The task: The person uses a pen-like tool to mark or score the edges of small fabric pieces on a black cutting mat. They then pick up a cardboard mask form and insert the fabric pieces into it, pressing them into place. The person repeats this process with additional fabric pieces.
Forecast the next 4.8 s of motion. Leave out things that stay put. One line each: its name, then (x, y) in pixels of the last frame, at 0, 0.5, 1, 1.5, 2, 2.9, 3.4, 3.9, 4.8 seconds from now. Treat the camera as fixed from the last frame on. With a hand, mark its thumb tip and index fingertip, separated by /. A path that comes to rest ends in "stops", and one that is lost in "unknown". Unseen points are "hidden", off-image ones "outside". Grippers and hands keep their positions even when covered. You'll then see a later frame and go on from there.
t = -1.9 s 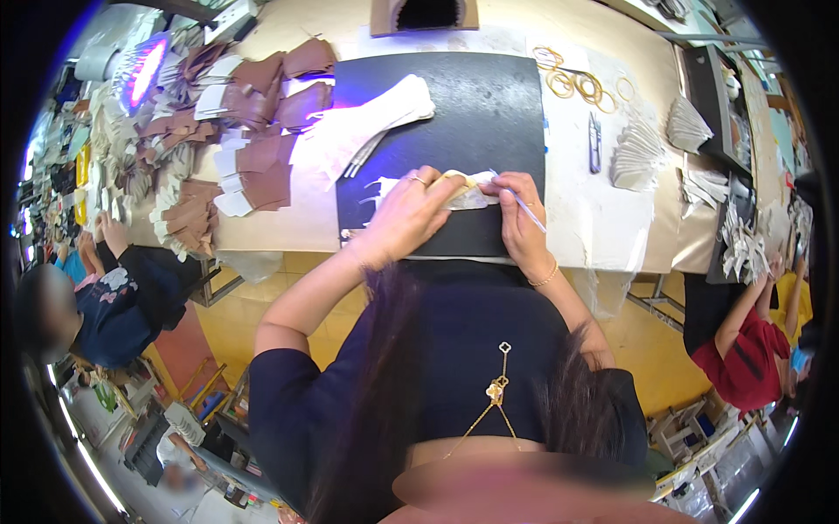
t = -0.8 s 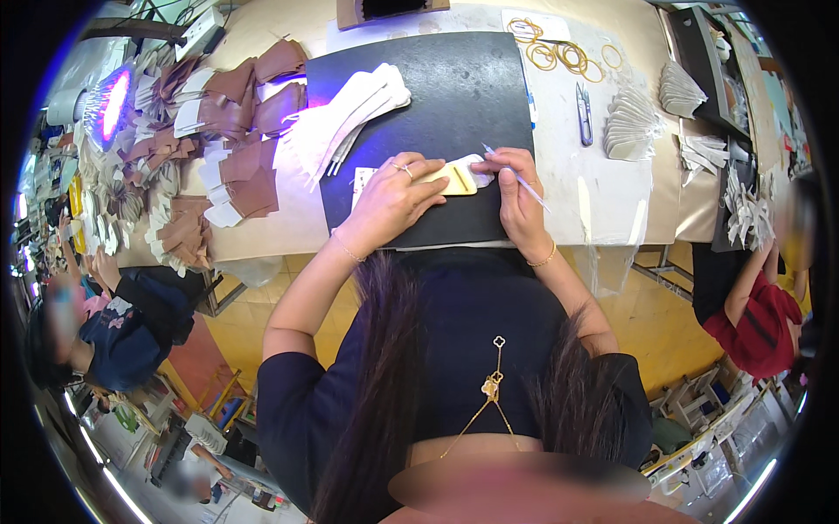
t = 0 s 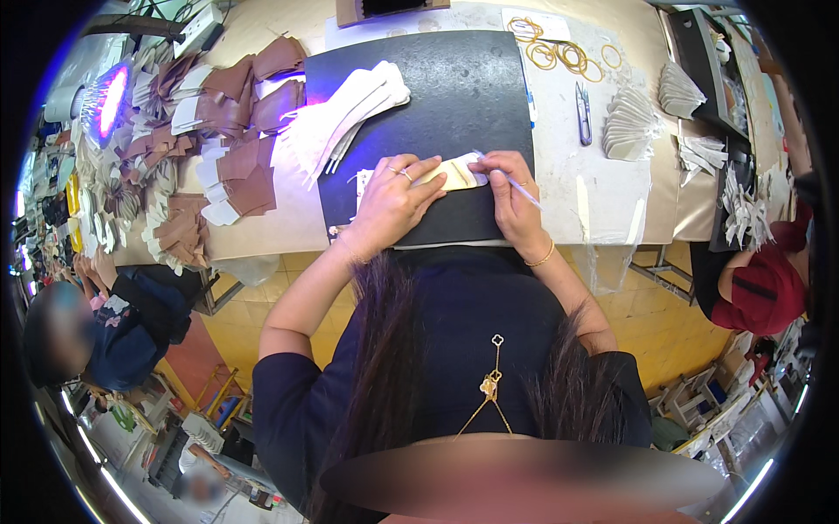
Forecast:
thin silver marking pen: (511, 181) (488, 198) (519, 188) (521, 189) (527, 189) (502, 200) (524, 189) (523, 188) (523, 181)
yellow cardboard template: (417, 182) (412, 184) (411, 189) (330, 114) (427, 180) (425, 182) (426, 184) (425, 184) (377, 185)
white fabric piece: (425, 181) (425, 181) (417, 183) (343, 108) hidden hidden hidden hidden hidden
white fabric piece: hidden hidden hidden (430, 181) (430, 181) (430, 181) (430, 180) (429, 180) (382, 185)
left hand: (439, 196)/(443, 178) (439, 194)/(443, 177) (435, 197)/(441, 180) (356, 119)/(352, 98) (447, 195)/(452, 177) (444, 196)/(452, 178) (446, 196)/(454, 180) (447, 195)/(455, 177) (400, 194)/(406, 166)
right hand: (486, 171)/(481, 164) (466, 187)/(469, 184) (489, 175)/(485, 173) (497, 175)/(490, 172) (508, 177)/(499, 171) (480, 186)/(480, 182) (500, 175)/(492, 171) stops

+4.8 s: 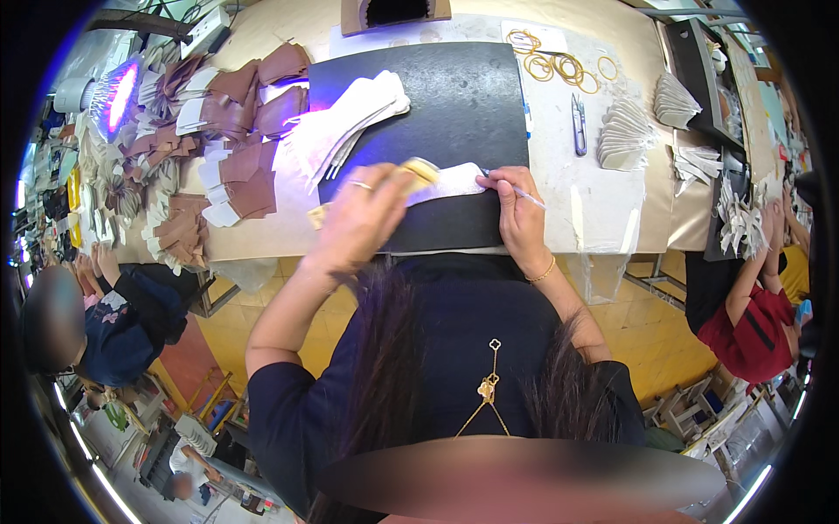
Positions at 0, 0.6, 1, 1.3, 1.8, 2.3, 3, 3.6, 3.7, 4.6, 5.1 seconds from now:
thin silver marking pen: (518, 190) (523, 188) (522, 186) (520, 189) (513, 197) (495, 214) (517, 200) (513, 197) stops
yellow cardboard template: (376, 191) (335, 116) (421, 175) (425, 175) (424, 176) (423, 176) (425, 176) (423, 184) (423, 186) (284, 161) (334, 108)
white fabric piece: (380, 191) (345, 112) hidden hidden hidden hidden hidden hidden hidden hidden hidden
white fabric piece: (433, 186) (433, 186) (433, 186) (433, 186) (433, 186) (433, 186) (433, 186) (425, 183) (427, 185) (300, 136) (345, 111)
left hand: (398, 201)/(404, 173) (360, 124)/(360, 101) (436, 194)/(440, 179) (444, 194)/(446, 180) (445, 193)/(449, 181) (443, 193)/(452, 180) (446, 194)/(450, 181) (444, 194)/(459, 175) (444, 196)/(460, 177) (301, 173)/(292, 127) (354, 111)/(355, 72)
right hand: (498, 178)/(491, 177) (510, 176)/(497, 174) (510, 175)/(496, 171) (504, 177)/(494, 172) (489, 184)/(485, 177) (472, 196)/(471, 183) (492, 189)/(490, 183) stops

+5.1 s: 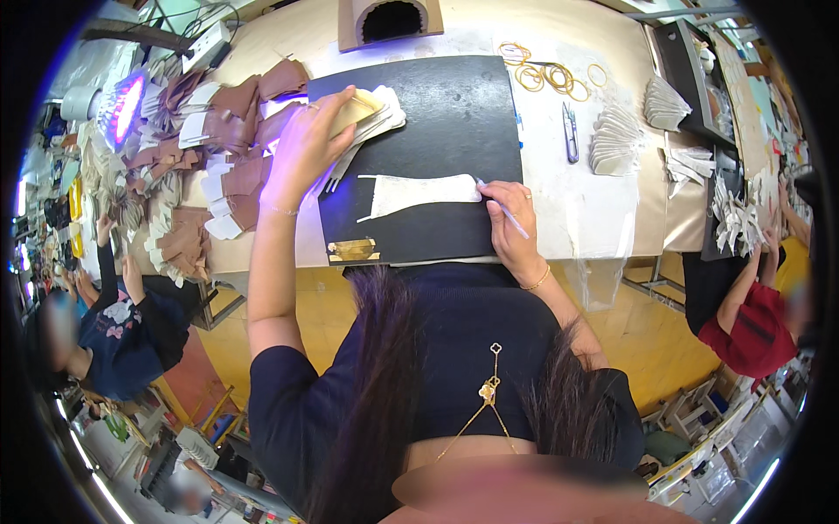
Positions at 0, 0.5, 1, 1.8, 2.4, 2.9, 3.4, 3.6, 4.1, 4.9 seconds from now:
yellow cardboard template: (333, 123) (425, 191) (425, 191) (422, 191) (429, 192) (396, 192) (327, 128) (356, 139) (547, 123) (536, 118)
white fabric piece: (423, 191) (423, 191) (423, 191) (423, 191) (423, 191) (403, 192) (343, 121) hidden hidden hidden
left hand: (352, 126)/(353, 88) (445, 207)/(450, 192) (446, 205)/(449, 193) (441, 206)/(453, 192) (447, 202)/(443, 173) (427, 192)/(419, 166) (355, 127)/(335, 103) (381, 150)/(358, 119) (352, 119)/(331, 103) (379, 164)/(353, 128)
right hand: (487, 198)/(485, 188) (496, 194)/(492, 182) (494, 196)/(488, 185) (471, 201)/(470, 193) (541, 149)/(526, 124) (523, 145)/(514, 124) (497, 151)/(488, 134) (455, 185)/(454, 155) (552, 136)/(557, 113) (496, 146)/(492, 131)

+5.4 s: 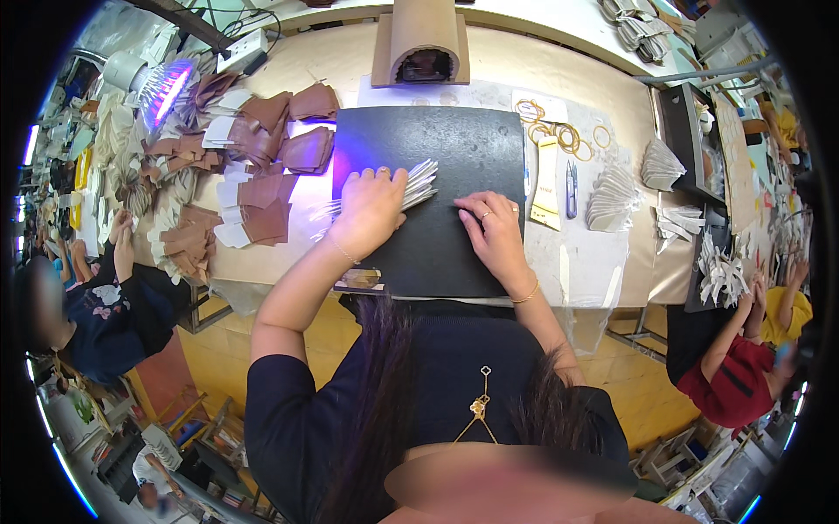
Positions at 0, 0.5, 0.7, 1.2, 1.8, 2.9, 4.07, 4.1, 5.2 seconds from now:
stack of white fabric pieces: (378, 198) (383, 195) (405, 212) (443, 221) stops
left hand: (400, 218)/(393, 183) (396, 191)/(394, 161) (386, 188)/(405, 179) (412, 219)/(402, 186) (415, 209)/(404, 184) stops
right hand: (464, 213)/(461, 202) (464, 232)/(442, 193) (427, 241)/(429, 200) (475, 198)/(481, 168) (405, 103)/(424, 90) (402, 99)/(428, 92) (421, 100)/(435, 96) (420, 98)/(434, 95) (414, 99)/(434, 93)

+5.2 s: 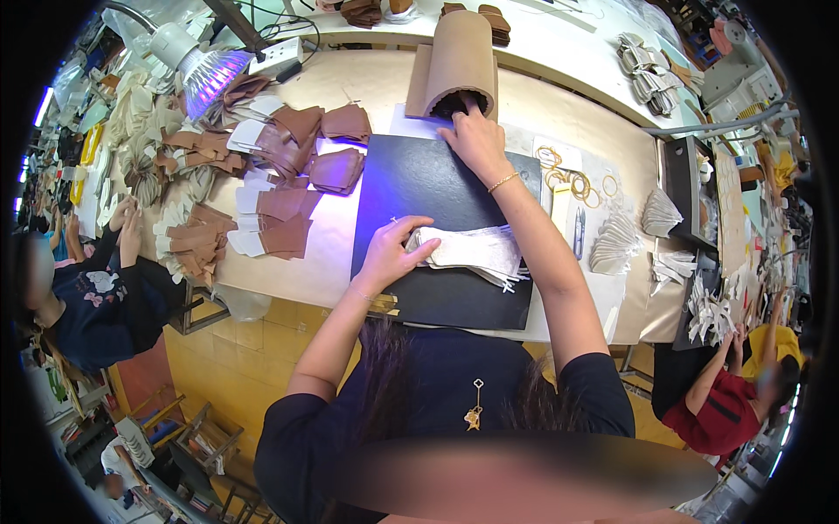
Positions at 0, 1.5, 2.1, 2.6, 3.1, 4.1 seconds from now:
black smartphone: hidden (459, 109) (459, 112) (460, 151) stops
right hand: (441, 133)/(460, 130) (454, 121)/(456, 111) (459, 132)/(462, 134) (464, 196)/(468, 192) (477, 181)/(476, 165) (502, 169)/(495, 159)

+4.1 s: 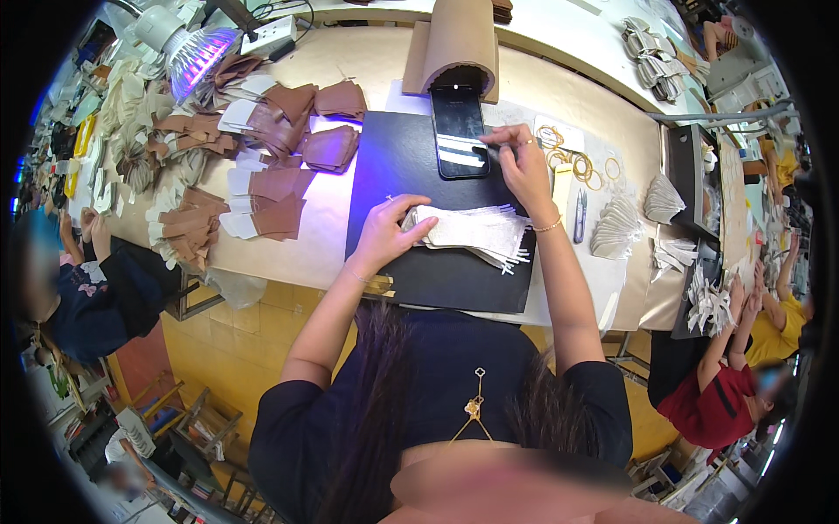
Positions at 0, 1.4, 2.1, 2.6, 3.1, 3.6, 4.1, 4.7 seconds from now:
right hand: (502, 148)/(495, 137) (480, 152)/(473, 138) (486, 157)/(474, 146) (483, 138)/(477, 112) (478, 143)/(471, 120) (477, 142)/(469, 124) (499, 147)/(494, 141) (497, 138)/(505, 121)

